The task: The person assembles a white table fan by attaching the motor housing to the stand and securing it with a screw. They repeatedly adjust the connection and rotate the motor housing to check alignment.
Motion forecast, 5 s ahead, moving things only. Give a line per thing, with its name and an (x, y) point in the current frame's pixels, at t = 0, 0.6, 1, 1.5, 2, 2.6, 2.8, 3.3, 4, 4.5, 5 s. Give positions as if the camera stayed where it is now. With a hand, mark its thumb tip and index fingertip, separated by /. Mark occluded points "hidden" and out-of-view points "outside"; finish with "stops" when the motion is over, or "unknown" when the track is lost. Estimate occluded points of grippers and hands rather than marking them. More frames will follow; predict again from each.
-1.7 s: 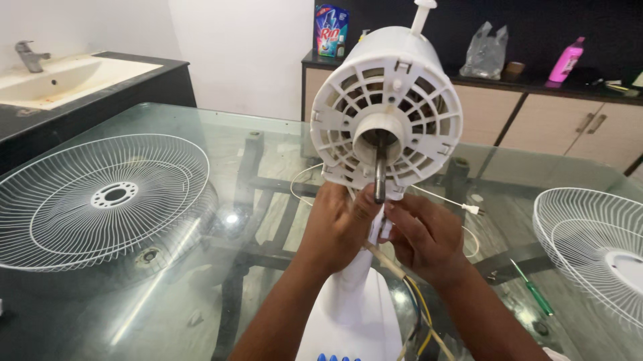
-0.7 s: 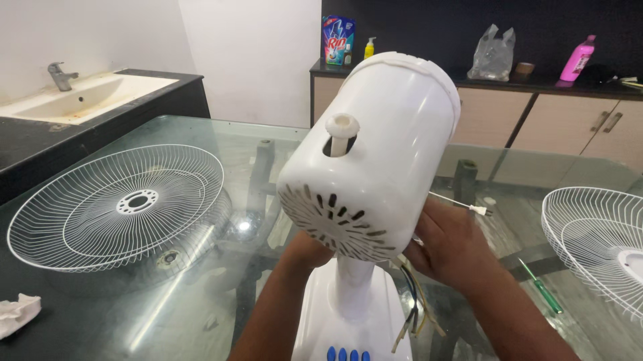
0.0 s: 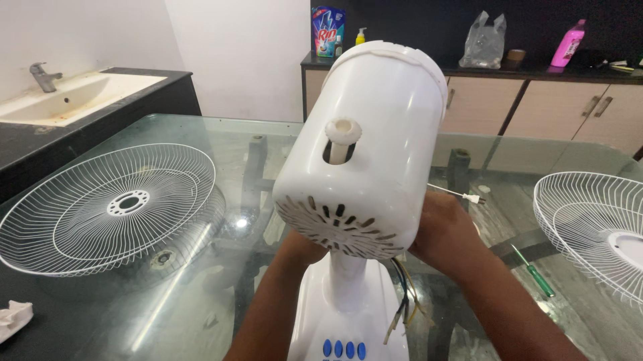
white fan motor housing: (364, 150) (355, 156) (356, 152) (350, 154) (387, 144) (342, 128) (338, 119) (342, 112) (429, 125) (418, 130) (409, 101)
left hand: (350, 225)/(353, 209) (348, 227)/(350, 209) (349, 230)/(352, 210) (366, 255)/(327, 197) (384, 231)/(253, 169) (298, 181)/(274, 120) (266, 138)/(288, 115) (261, 123)/(299, 100) (409, 178)/(306, 105) (389, 197)/(304, 93) (358, 177)/(352, 156)
right hand: (387, 231)/(389, 209) (393, 234)/(393, 213) (382, 233)/(388, 216) (386, 221)/(379, 206) (389, 207)/(388, 207) (385, 205)/(396, 217) (384, 206)/(396, 218) (375, 210)/(387, 216) stops

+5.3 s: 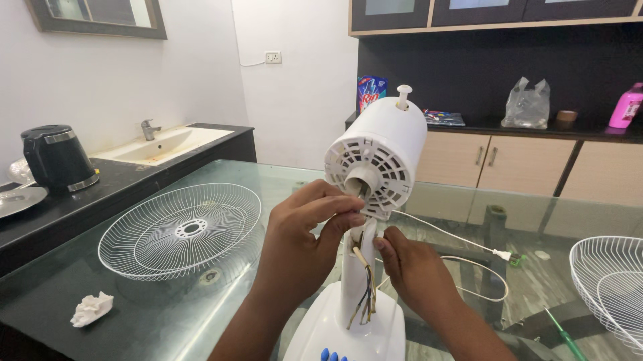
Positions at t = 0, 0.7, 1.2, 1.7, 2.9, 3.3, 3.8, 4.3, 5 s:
left hand: (361, 217)/(363, 202) (359, 219)/(336, 165) (340, 186)/(362, 179) (350, 201)/(360, 198) (367, 224)/(349, 199) (379, 213)/(385, 196) (379, 214)/(381, 208) (378, 203)/(382, 209) (382, 210)/(381, 208)

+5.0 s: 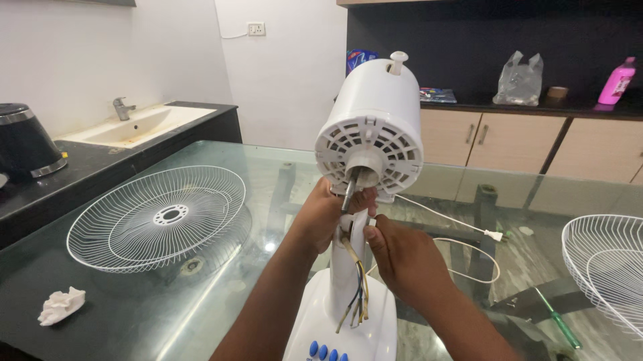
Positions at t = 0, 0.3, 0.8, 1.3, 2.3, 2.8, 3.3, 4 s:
white fan motor housing: (371, 128) (374, 123) (372, 122) (399, 145) (395, 176) (392, 182) (396, 179) (392, 174)
screw with white plastic knob: (372, 223) (373, 221) (368, 235) (373, 231) hidden hidden hidden hidden
left hand: (374, 193)/(373, 190) (375, 189)/(374, 195) (372, 195)/(374, 191) (330, 201)/(362, 183) (355, 228)/(359, 188) (364, 251)/(362, 205) (367, 257)/(361, 194) (360, 254)/(356, 197)
right hand: (368, 230)/(374, 238) (369, 225)/(376, 243) (375, 222)/(377, 251) (368, 253)/(380, 215) (392, 257)/(399, 231) (376, 241)/(381, 224) (395, 257)/(397, 238) (391, 242)/(398, 219)

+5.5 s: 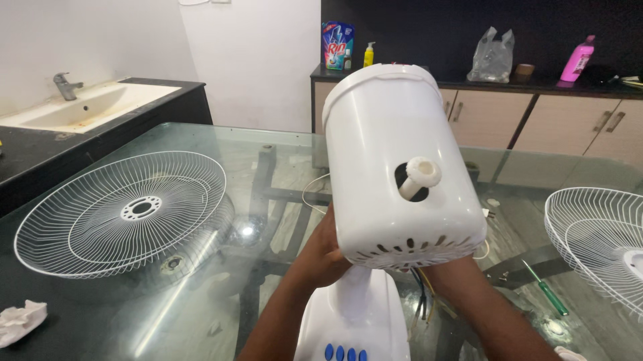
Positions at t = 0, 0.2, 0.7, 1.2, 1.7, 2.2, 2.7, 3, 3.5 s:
white fan motor housing: (400, 168) (407, 160) (405, 158) (430, 141) (428, 140) (414, 121) (399, 118) (398, 114) (398, 121)
left hand: (376, 250)/(367, 195) (368, 254)/(371, 205) (367, 257)/(374, 222) (369, 257)/(372, 227) stops
right hand: (396, 240)/(397, 221) (430, 201)/(451, 164) (448, 214)/(488, 142) (540, 152)/(573, 118) (485, 190)/(537, 148) (466, 154)/(483, 138) (414, 186)/(411, 161) (420, 179)/(411, 160) (415, 193)/(431, 147)

